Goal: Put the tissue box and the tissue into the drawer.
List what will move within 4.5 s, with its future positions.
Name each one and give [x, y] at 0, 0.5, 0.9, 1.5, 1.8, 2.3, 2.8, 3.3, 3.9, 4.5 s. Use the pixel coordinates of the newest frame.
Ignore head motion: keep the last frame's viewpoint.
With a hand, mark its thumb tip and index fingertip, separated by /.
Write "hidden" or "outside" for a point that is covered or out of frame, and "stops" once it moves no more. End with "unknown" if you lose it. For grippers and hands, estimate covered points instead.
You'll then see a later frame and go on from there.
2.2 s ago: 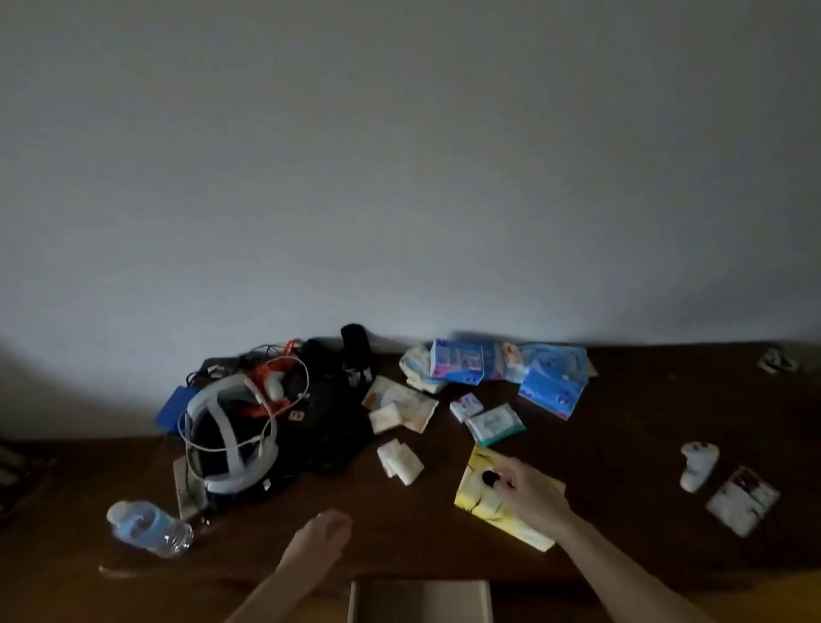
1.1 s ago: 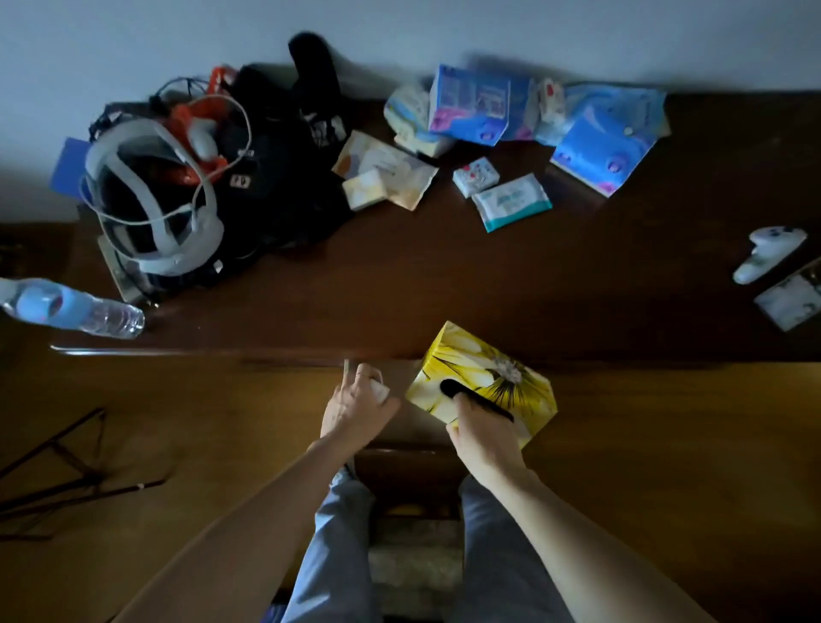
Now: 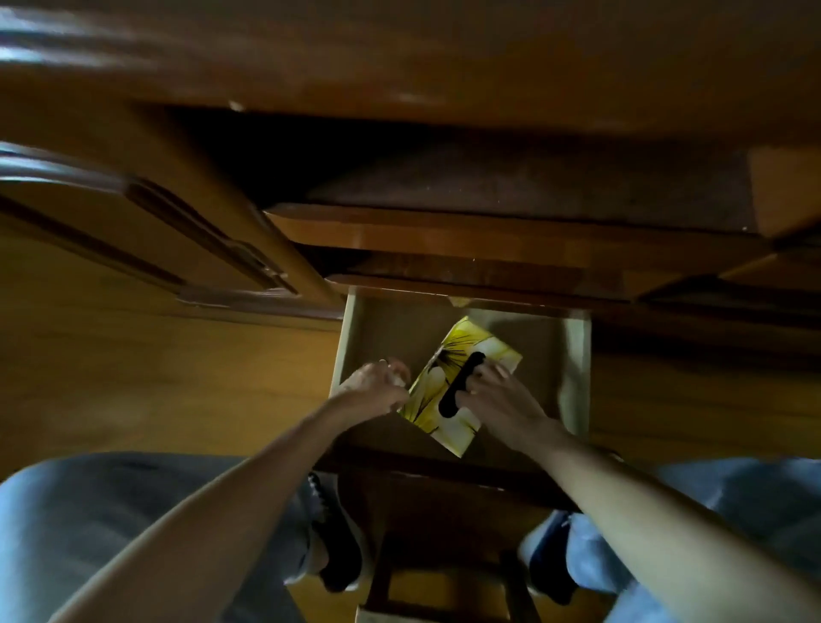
yellow floral tissue box: [459, 384] [467, 424] [467, 407] [421, 392] [386, 407] [382, 414] stops
white pocket tissue packs: [395, 378] [405, 424] [361, 400] [324, 394] [322, 401] [325, 398] [378, 396] [415, 394] [418, 394] [433, 436]
left hand: [405, 399]/[406, 386] [415, 419]/[414, 409] [373, 391]/[362, 371] [341, 392]/[332, 371] [342, 386]/[337, 376] [345, 384]/[334, 370] [365, 361]/[369, 360] [411, 387]/[395, 378] [405, 378]/[409, 378] [380, 411]/[382, 382]
right hand: [487, 407]/[457, 394] [489, 429]/[467, 391] [474, 411]/[509, 386] [432, 398]/[460, 382] [384, 418]/[422, 394] [402, 388]/[414, 367] [403, 401]/[409, 373] [430, 388]/[434, 364] [424, 384]/[436, 361] [444, 429]/[450, 399]

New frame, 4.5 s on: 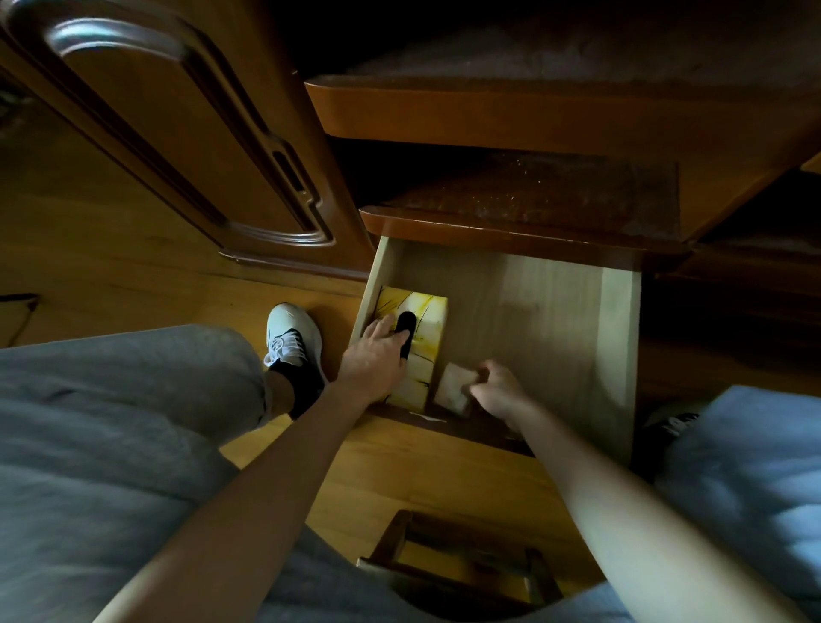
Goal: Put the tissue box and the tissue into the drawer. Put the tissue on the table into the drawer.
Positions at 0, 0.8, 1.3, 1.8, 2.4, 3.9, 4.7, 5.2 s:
cream pocket tissue pack: hidden hidden hidden hidden hidden outside hidden [405, 278]
teal and white wipes pack: hidden hidden hidden hidden hidden outside hidden [552, 332]
left hand: [402, 354]/[407, 328] [397, 356]/[401, 322] [394, 370]/[390, 369] [391, 376]/[377, 381] outside outside unknown
right hand: [469, 388]/[478, 362] [459, 389]/[470, 365] [480, 399]/[475, 377] [465, 399]/[462, 392] [567, 182]/[544, 181] outside outside [552, 333]/[567, 316]

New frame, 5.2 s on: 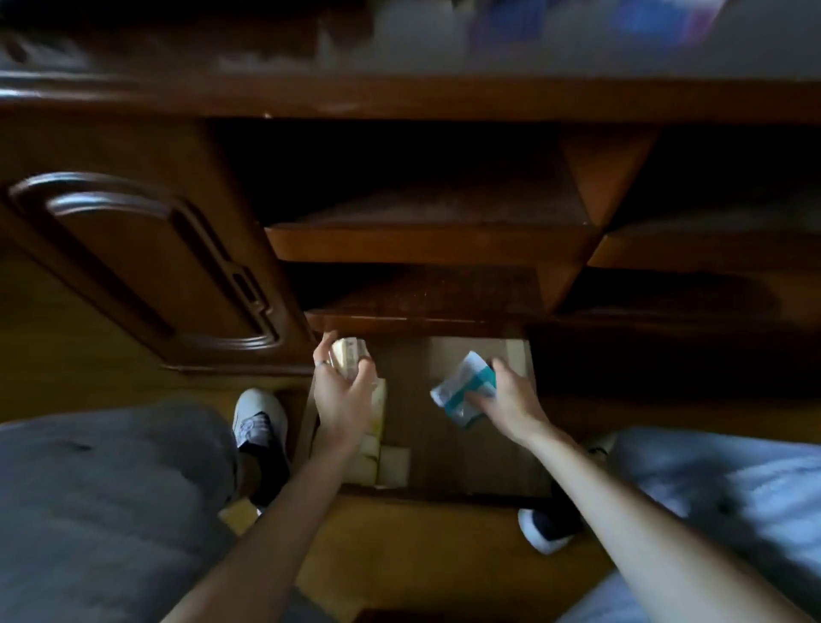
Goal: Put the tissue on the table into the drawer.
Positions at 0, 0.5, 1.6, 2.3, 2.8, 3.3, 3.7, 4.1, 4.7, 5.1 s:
cream pocket tissue pack: [349, 356] [353, 391] [421, 414] [400, 424] stops
teal and white wipes pack: [464, 388] [462, 453] [464, 445] stops
left hand: [364, 360]/[336, 333] [365, 397]/[344, 374] [368, 447]/[360, 413] [376, 451]/[360, 414] [381, 191]/[396, 174] outside outside [393, 2]/outside outside outside
right hand: [467, 391]/[476, 377] [476, 441]/[468, 424] [425, 410]/[437, 396] [400, 410]/[412, 386] [454, 246]/[445, 235] outside outside outside outside outside

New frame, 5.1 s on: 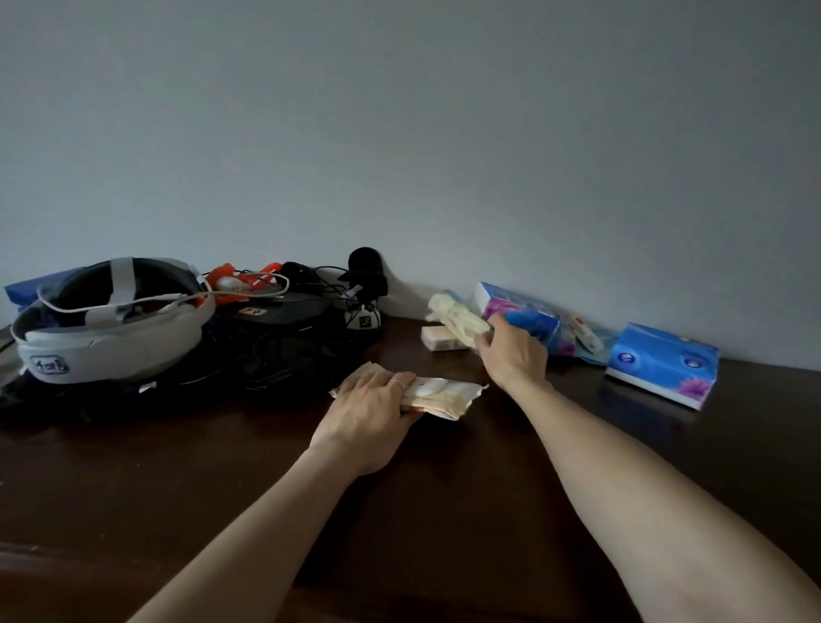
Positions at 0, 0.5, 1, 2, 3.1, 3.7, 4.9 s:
orange and white wipes pack: [413, 390] [501, 498] outside outside outside outside outside
pale yellow soft tissue pack: [459, 320] [626, 497] outside outside stops
left hand: [423, 402]/[413, 365] [467, 529]/[460, 467] outside outside outside outside outside
right hand: [483, 329]/[490, 331] [716, 552]/[708, 540] outside outside outside outside outside

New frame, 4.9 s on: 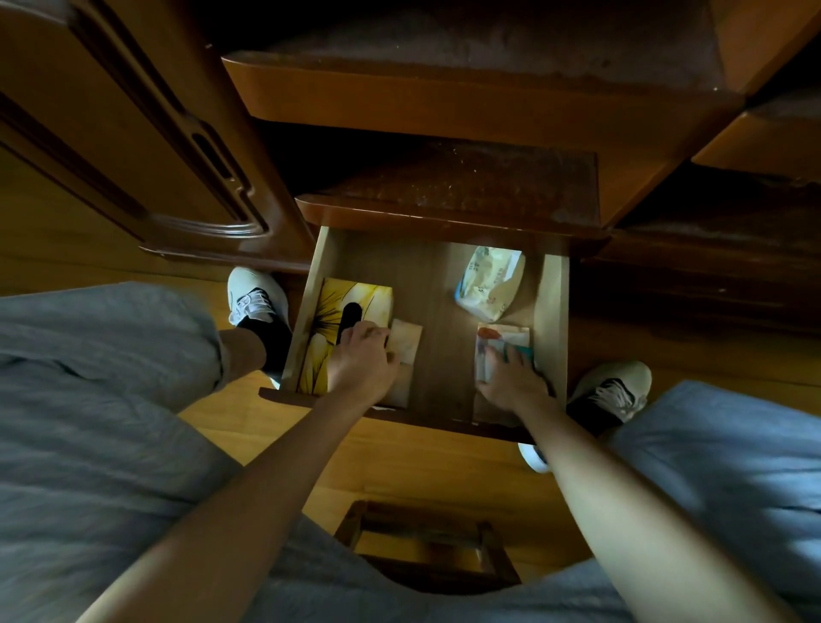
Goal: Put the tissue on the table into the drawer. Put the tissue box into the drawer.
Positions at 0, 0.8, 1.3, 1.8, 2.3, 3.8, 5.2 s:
blue floral tissue pack: hidden outside outside outside outside [347, 312] [340, 307]
blue floral tissue pack: hidden outside outside outside outside [449, 342] [421, 273]
left hand: [392, 350]/[385, 332] [432, 227]/[447, 205] outside outside outside [356, 309]/[347, 326] [345, 302]/[327, 312]
right hand: [475, 382]/[486, 343] [514, 286]/[509, 252] outside outside outside [438, 343]/[458, 337] [420, 280]/[443, 283]

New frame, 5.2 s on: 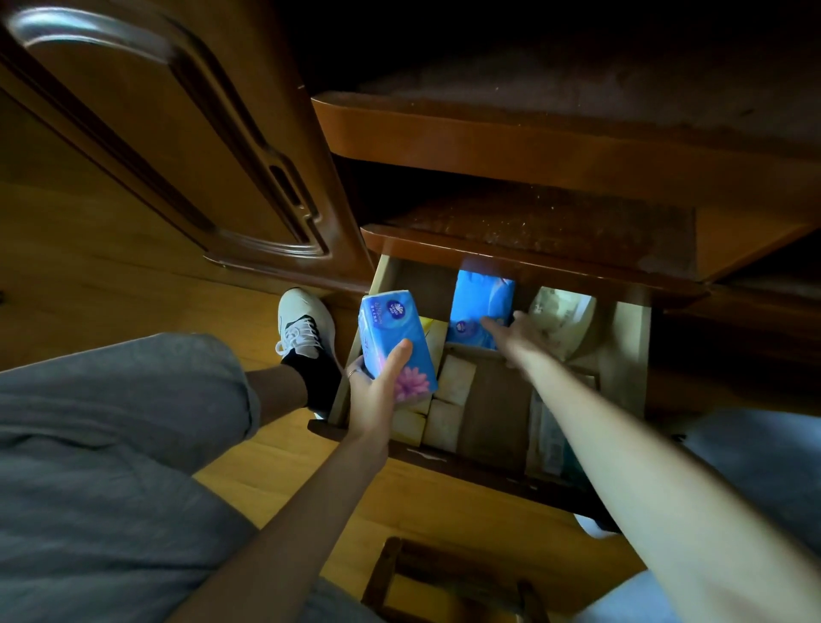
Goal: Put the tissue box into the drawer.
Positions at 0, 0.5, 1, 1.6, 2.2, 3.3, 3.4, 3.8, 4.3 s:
blue floral tissue pack: [398, 346] [396, 355] [402, 351] [404, 353] [447, 355] [417, 288] stops
left hand: [405, 345]/[383, 348] [405, 353]/[392, 359] [412, 350]/[394, 356] [415, 353]/[393, 357] [412, 349]/[425, 369] [384, 363]/[371, 344] [383, 363]/[373, 346] [383, 365]/[375, 349] [387, 367]/[376, 352]
right hand: [479, 317]/[501, 320] [473, 350]/[511, 323] [486, 335]/[509, 343] [483, 346]/[471, 360] [460, 353]/[450, 350] [434, 276]/[446, 291] [427, 284]/[451, 286] [467, 302]/[490, 282] [473, 342]/[504, 307]

